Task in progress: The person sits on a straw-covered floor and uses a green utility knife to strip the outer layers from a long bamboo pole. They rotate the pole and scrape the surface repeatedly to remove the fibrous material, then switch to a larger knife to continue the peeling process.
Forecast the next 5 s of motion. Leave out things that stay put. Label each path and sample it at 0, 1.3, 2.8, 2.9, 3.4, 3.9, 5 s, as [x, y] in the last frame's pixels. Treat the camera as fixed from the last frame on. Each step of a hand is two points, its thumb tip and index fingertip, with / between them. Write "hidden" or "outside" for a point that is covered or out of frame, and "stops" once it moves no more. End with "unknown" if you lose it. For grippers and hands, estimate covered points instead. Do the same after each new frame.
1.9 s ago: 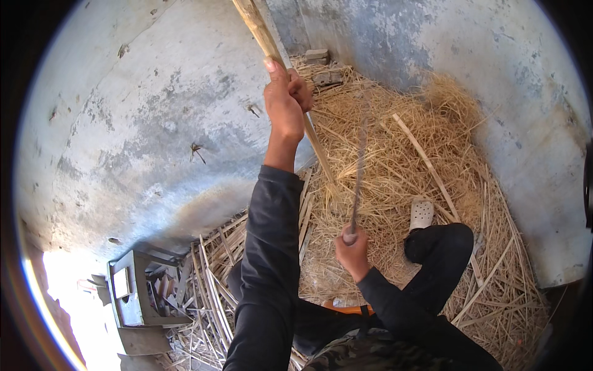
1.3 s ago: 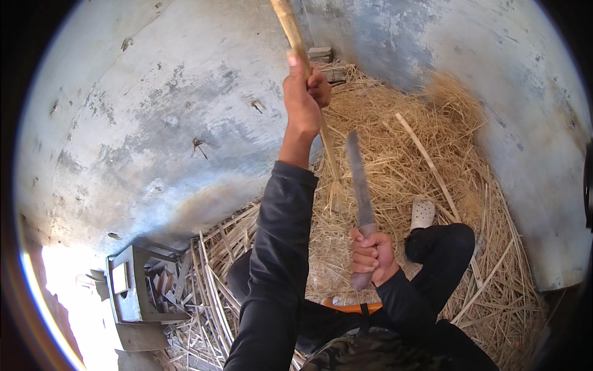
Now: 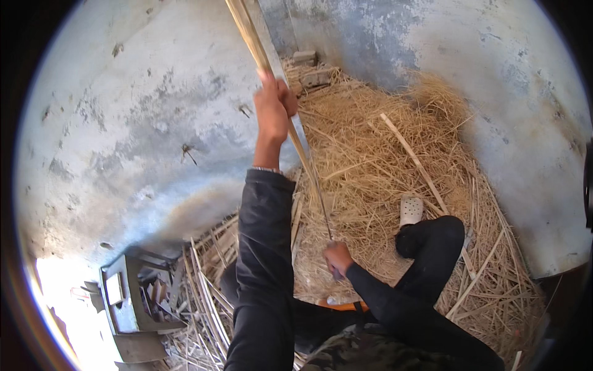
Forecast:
long bamboo strip: [291, 128] [294, 128] [306, 133] [307, 133] [279, 118] [285, 119] [262, 123]
large long-bladed knife: [327, 226] [347, 212] [340, 209] [347, 181] [343, 240] [319, 208] [334, 228]
left hand: [269, 77]/[287, 105] [249, 81]/[280, 107] [268, 62]/[291, 91] [266, 61]/[292, 89] [230, 70]/[259, 92] [233, 70]/[261, 93] [201, 83]/[232, 100]
right hand: [326, 253]/[328, 253] [342, 250]/[345, 250] [334, 247]/[339, 246] [333, 232]/[339, 231] [341, 266]/[342, 268] [319, 236]/[320, 236] [332, 246]/[336, 249]

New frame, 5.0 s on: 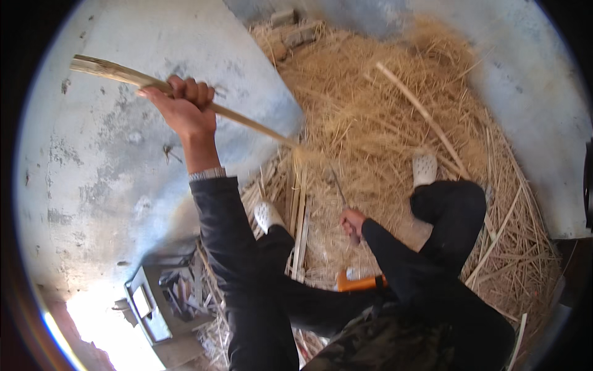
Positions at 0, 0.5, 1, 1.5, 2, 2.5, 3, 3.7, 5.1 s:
long bamboo strip: [225, 112] [236, 112] [238, 116] [225, 121] [242, 124] [230, 119] [239, 121] [260, 134] [242, 119]
large long-bladed knife: [343, 199] [314, 183] [341, 208] [351, 206] [342, 163] [348, 209] [347, 194] [331, 203] [320, 183]
left hand: [141, 92]/[182, 96] [155, 75]/[201, 85] [142, 96]/[186, 99] [147, 100]/[185, 105] [175, 77]/[210, 96] [164, 87]/[201, 105] [161, 89]/[202, 104] [179, 66]/[216, 86] [152, 99]/[191, 105]
right hand: [344, 219]/[348, 223] [339, 222]/[340, 219] [337, 225]/[341, 227] [351, 230]/[353, 232] [327, 233]/[335, 234] [347, 236]/[347, 237] [341, 221]/[348, 226] [331, 218]/[335, 218] [316, 210]/[315, 211]

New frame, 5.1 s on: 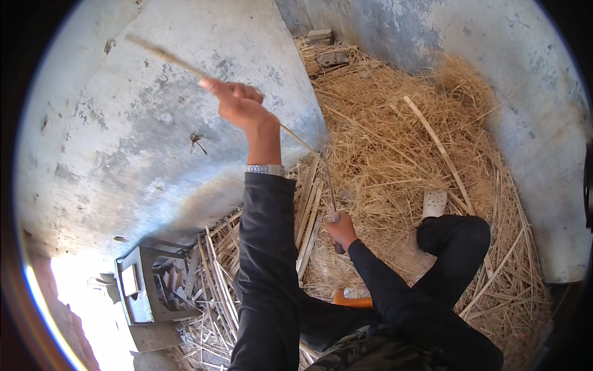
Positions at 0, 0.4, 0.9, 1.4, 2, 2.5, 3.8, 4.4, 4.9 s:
long bamboo strip: [279, 123] [281, 122] [299, 115] [289, 104] [295, 110] [287, 119] [303, 101] [295, 107] [295, 108]
large long-bladed knife: [333, 198] [334, 186] [352, 221] [346, 211] [309, 182] [298, 184] [345, 230] [324, 195] [332, 189]
left hand: [197, 86]/[232, 100] [202, 84]/[236, 98] [219, 71]/[254, 89] [212, 68]/[251, 90] [217, 66]/[246, 88] [206, 72]/[238, 100] [234, 47]/[263, 77] [220, 62]/[256, 86] [217, 66]/[248, 90]
right hand: [325, 222]/[324, 224] [327, 224]/[332, 223] [346, 235]/[348, 236] [331, 226]/[332, 226] [312, 221]/[311, 221] [300, 220]/[301, 220] [338, 239]/[337, 239] [318, 219]/[319, 217] [322, 220]/[327, 219]

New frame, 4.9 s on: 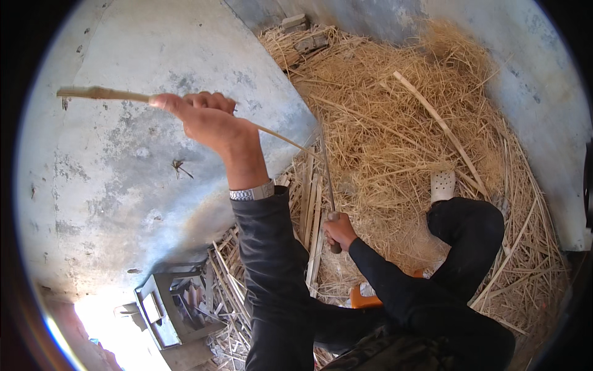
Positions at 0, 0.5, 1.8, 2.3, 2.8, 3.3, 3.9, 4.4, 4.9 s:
long bamboo strip: [258, 127] [239, 137] [234, 157] [232, 159] [243, 153] [250, 131] [255, 129] [251, 124] [235, 133]
large long-bladed knife: [330, 190] [320, 194] [353, 224] [326, 195] [313, 186] [337, 182] [337, 207] [345, 196] [355, 218]
left hand: [154, 107]/[199, 120] [140, 137]/[182, 138] [136, 159]/[180, 160] [135, 160]/[181, 158] [144, 162]/[193, 160] [152, 113]/[197, 123] [157, 94]/[199, 106] [157, 100]/[198, 113] [159, 119]/[197, 128]
right hand: [324, 225]/[330, 224] [315, 227]/[323, 229] [348, 242]/[351, 243] [320, 229]/[326, 228] [319, 242]/[326, 238] [347, 223]/[348, 221] [344, 234]/[346, 237] [347, 228]/[354, 237] [352, 239]/[357, 244]

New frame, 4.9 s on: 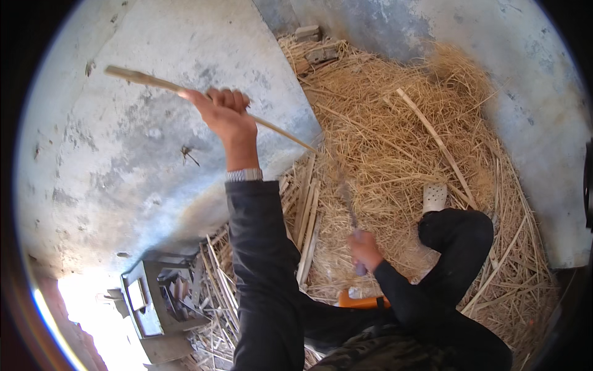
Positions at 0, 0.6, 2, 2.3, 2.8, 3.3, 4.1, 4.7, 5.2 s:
long bamboo strip: [258, 120] [258, 145] [228, 203] [261, 263] [325, 256] [301, 231] [327, 223] [310, 221] [303, 214]
large long-bladed knife: [352, 218] [349, 185] [549, 243] [525, 286] [474, 319] [482, 312] [486, 298] stops
left hand: [191, 94]/[223, 110] [131, 139]/[194, 146] [87, 248]/[83, 223] [145, 255]/[123, 231] [157, 285]/[148, 262] [114, 366]/[113, 357] [152, 317]/[125, 295] [142, 316]/[130, 302] [154, 284]/[143, 271]
right hand: [347, 238]/[352, 243] [348, 243]/[356, 247] [494, 262]/[496, 260] [497, 278]/[496, 282] [457, 311]/[460, 311] [444, 315]/[453, 314] [410, 300]/[418, 296] [407, 300]/[409, 293] [398, 298]/[398, 293]

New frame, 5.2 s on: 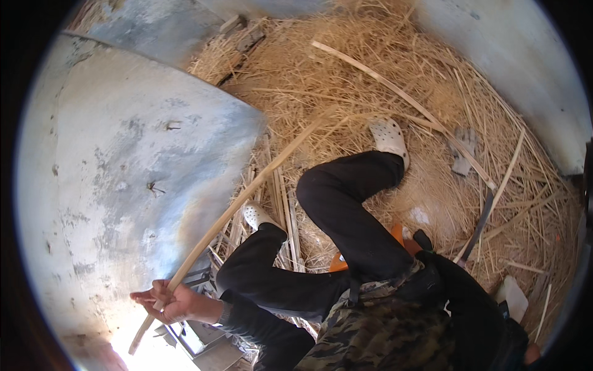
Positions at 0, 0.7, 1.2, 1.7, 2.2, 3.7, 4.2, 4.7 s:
long bamboo strip: [236, 205] [231, 228] [233, 239] [242, 226] [250, 197] [251, 174] [252, 181] [258, 204]
green utility knife: hidden [480, 233] [344, 213] [293, 182] [275, 167] [269, 141] [271, 120] [275, 141]
left hand: [142, 298]/[135, 292] [159, 312]/[154, 306] [171, 330]/[168, 323] [233, 316]/[236, 291] [254, 207]/[268, 192] [250, 177]/[268, 190] [254, 185]/[269, 198] [264, 226]/[284, 236]
right hand: [400, 245]/[399, 240] [444, 241]/[443, 232] [331, 149]/[332, 153] [263, 119]/[270, 125] [224, 126]/[234, 128] [259, 157]/[288, 133] [258, 139]/[290, 120] [266, 157]/[296, 129]

